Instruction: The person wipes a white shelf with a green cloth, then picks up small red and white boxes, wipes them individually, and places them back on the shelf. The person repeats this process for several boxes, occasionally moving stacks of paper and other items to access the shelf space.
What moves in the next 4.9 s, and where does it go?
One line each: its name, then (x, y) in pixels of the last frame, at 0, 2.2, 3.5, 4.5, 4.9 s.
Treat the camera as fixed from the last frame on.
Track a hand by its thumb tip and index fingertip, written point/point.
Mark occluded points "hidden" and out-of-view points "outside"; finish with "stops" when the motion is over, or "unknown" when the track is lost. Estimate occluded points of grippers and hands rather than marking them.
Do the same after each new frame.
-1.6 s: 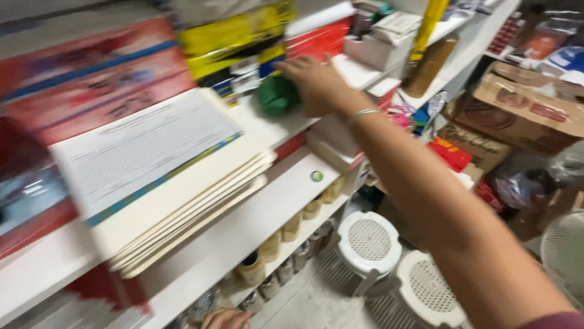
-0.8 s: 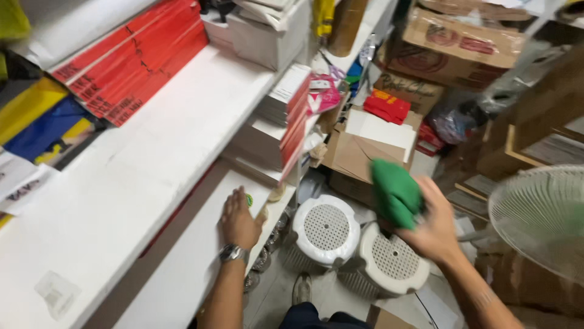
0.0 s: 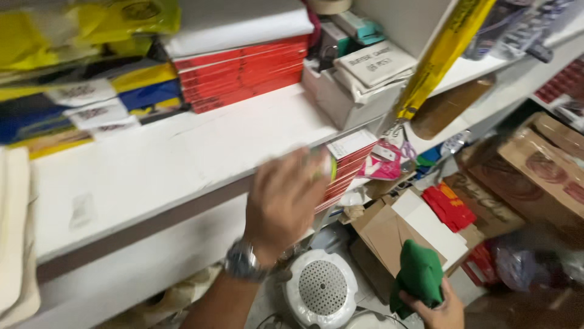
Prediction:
green cloth bundle: (419, 276) hidden outside outside outside
small round green badge: (328, 166) hidden (310, 117) stops
stack of red-edged white notepads: hidden outside (536, 103) (186, 162) (186, 162)
right hand: (405, 299)/(425, 276) outside (571, 131)/(547, 106) outside/(231, 301) outside

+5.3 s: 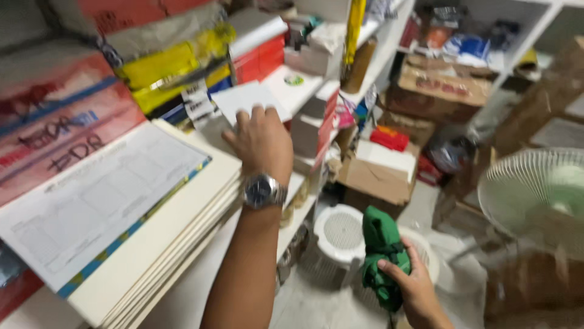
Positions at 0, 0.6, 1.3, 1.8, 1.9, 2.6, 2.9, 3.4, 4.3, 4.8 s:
green cloth bundle: (384, 258) (442, 231) (407, 257) (352, 249) (350, 246) (294, 227) (306, 206) (310, 183) (346, 183) (367, 220)
white notepad with red binding: (250, 102) (401, 244) (389, 252) (337, 221) (334, 222) (304, 217) (293, 216) (303, 205) (316, 189) (352, 193)
left hand: (272, 129)/(276, 126) (391, 226)/(413, 219) (383, 236)/(399, 220) (329, 215)/(365, 211) (315, 210)/(345, 189) (278, 215)/(306, 201) (278, 194)/(303, 181) (291, 176)/(321, 168) (316, 208)/(316, 183) (353, 197)/(333, 202)
right hand: (382, 268)/(393, 241) (438, 250)/(456, 224) (399, 261)/(422, 234) (350, 264)/(354, 227) (347, 261)/(350, 224) (297, 245)/(289, 211) (305, 211)/(300, 181) (310, 199)/(304, 169) (346, 194)/(348, 170) (375, 185)/(354, 187)

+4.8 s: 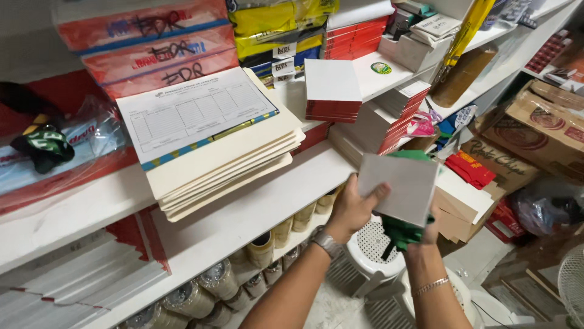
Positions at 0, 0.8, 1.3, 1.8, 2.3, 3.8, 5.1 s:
green cloth bundle: (403, 224) (392, 210) (393, 223) (413, 243) (429, 257) (390, 204) (425, 220)
white notepad with red binding: (397, 188) (215, 90) (228, 128) stops
white notepad with red binding: hidden hidden hidden (329, 71) (350, 65) (398, 186) (396, 201)
left hand: (396, 191)/(374, 192) (242, 126)/(236, 123) (264, 126)/(282, 117) (334, 88)/(337, 92) (354, 65)/(349, 76) (374, 194)/(375, 171) (406, 210)/(361, 189)
right hand: (426, 193)/(403, 187) (404, 199)/(383, 196) (406, 211)/(384, 211) (428, 234)/(402, 234) (444, 248)/(418, 251) (381, 230)/(389, 197) (433, 208)/(418, 200)

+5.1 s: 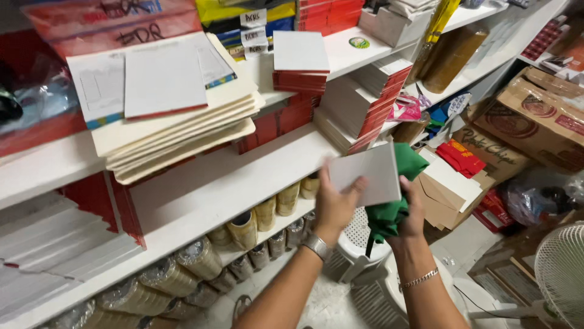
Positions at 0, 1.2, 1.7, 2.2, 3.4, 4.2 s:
green cloth bundle: (394, 196) (359, 220) (357, 227) (363, 229) (377, 215) (377, 63)
white notepad with red binding: (364, 176) (315, 120) (161, 64) (157, 66) stops
white notepad with red binding: hidden hidden hidden (300, 44) (302, 45) (306, 32)
left hand: (370, 182)/(331, 164) (268, 129)/(283, 113) (163, 87)/(150, 68) (289, 76)/(298, 79) (279, 61)/(286, 57) (285, 40)/(289, 53)
right hand: (402, 183)/(388, 176) (370, 208)/(365, 213) (366, 216)/(361, 217) (373, 219)/(365, 221) (387, 204)/(377, 204) (386, 41)/(356, 54)

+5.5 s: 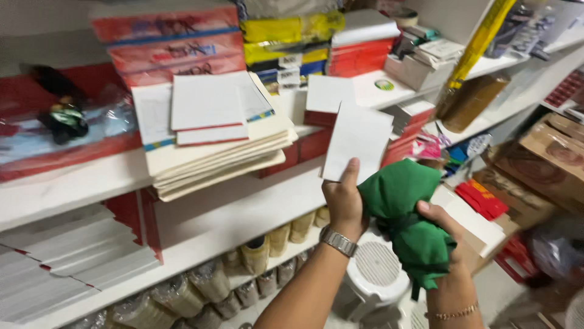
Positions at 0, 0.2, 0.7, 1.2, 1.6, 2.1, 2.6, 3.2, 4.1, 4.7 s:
green cloth bundle: (410, 219) (432, 202) (381, 182) (406, 176) (400, 190) (427, 213) (427, 210) (396, 232) (393, 240) (412, 263)
white notepad with red binding: (357, 143) (374, 163) (370, 162) (374, 188) (373, 190) (395, 200) (378, 187) (211, 91) (208, 97) (208, 97)
white notepad with red binding: hidden hidden hidden hidden hidden hidden hidden hidden (332, 91) (344, 89)
left hand: (356, 164)/(359, 161) (372, 176)/(361, 149) (337, 171)/(344, 149) (349, 182)/(363, 163) (341, 184)/(362, 165) (381, 192)/(377, 189) (344, 175)/(348, 176) (197, 86)/(178, 74) (317, 118)/(329, 99) (351, 86)/(344, 86)
right hand: (419, 208)/(392, 221) (424, 201)/(452, 172) (374, 195)/(376, 173) (398, 187)/(402, 166) (394, 204)/(397, 179) (421, 179)/(402, 178) (440, 189)/(427, 182) (412, 213)/(388, 217) (408, 222)/(383, 231) (432, 245)/(412, 243)

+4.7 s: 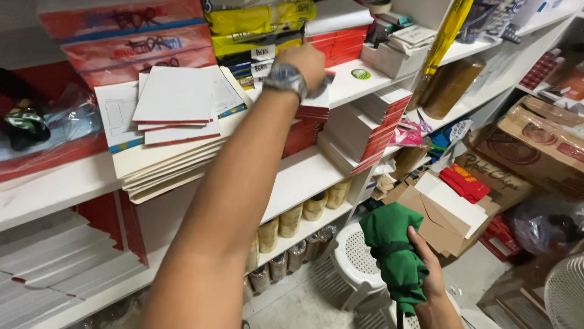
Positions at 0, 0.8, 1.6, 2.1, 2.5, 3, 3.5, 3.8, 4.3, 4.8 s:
green cloth bundle: (394, 253) (360, 196) (339, 184) (354, 175) (348, 182) (404, 189) (424, 176) (408, 204) (390, 218) (383, 230)
white notepad with red binding: (318, 84) (347, 175) (332, 168) (335, 181) (335, 179) (384, 190) (378, 210) (329, 125) (181, 86) (185, 104)
left hand: (324, 81)/(318, 82) (330, 160)/(362, 154) (292, 160)/(334, 146) (317, 154)/(350, 145) (345, 177)/(350, 163) (363, 175)/(363, 166) (355, 188)/(341, 204) (278, 118)/(288, 99) (184, 96)/(154, 73) (288, 117)/(289, 100)
right hand: (412, 234)/(394, 233) (350, 202)/(351, 173) (334, 205)/(329, 176) (351, 186)/(351, 160) (346, 203)/(344, 176) (430, 176)/(406, 169) (444, 171)/(422, 160) (429, 190)/(421, 180) (410, 202)/(402, 189) (401, 215)/(392, 203)

